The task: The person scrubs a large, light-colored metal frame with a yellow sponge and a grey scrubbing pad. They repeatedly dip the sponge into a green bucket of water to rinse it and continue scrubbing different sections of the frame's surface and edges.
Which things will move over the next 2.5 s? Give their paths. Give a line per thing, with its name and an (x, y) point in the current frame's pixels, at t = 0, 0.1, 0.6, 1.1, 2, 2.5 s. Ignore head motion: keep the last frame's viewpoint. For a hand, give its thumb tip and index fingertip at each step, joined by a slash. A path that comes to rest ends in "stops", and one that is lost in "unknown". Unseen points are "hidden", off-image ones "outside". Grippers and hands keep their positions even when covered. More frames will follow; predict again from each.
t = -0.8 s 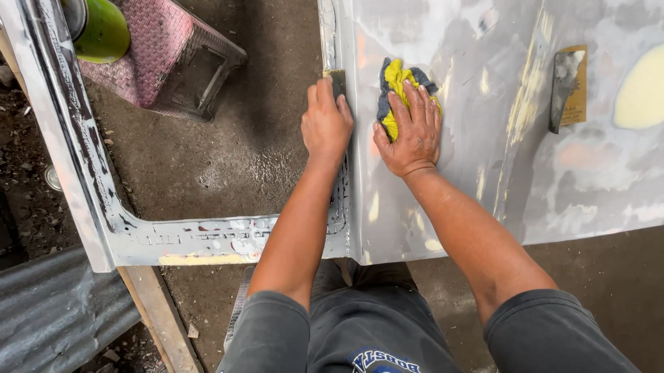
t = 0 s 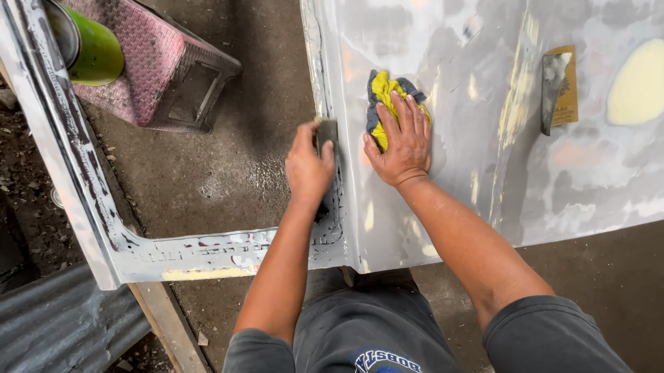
grey sanding pad: (326, 135) (313, 103) (320, 92) (319, 89) (324, 136) (331, 168)
left hand: (328, 143)/(315, 124) (317, 116)/(300, 94) (318, 104)/(307, 85) (317, 98)/(306, 79) (320, 149)/(314, 138) (341, 186)/(332, 170)

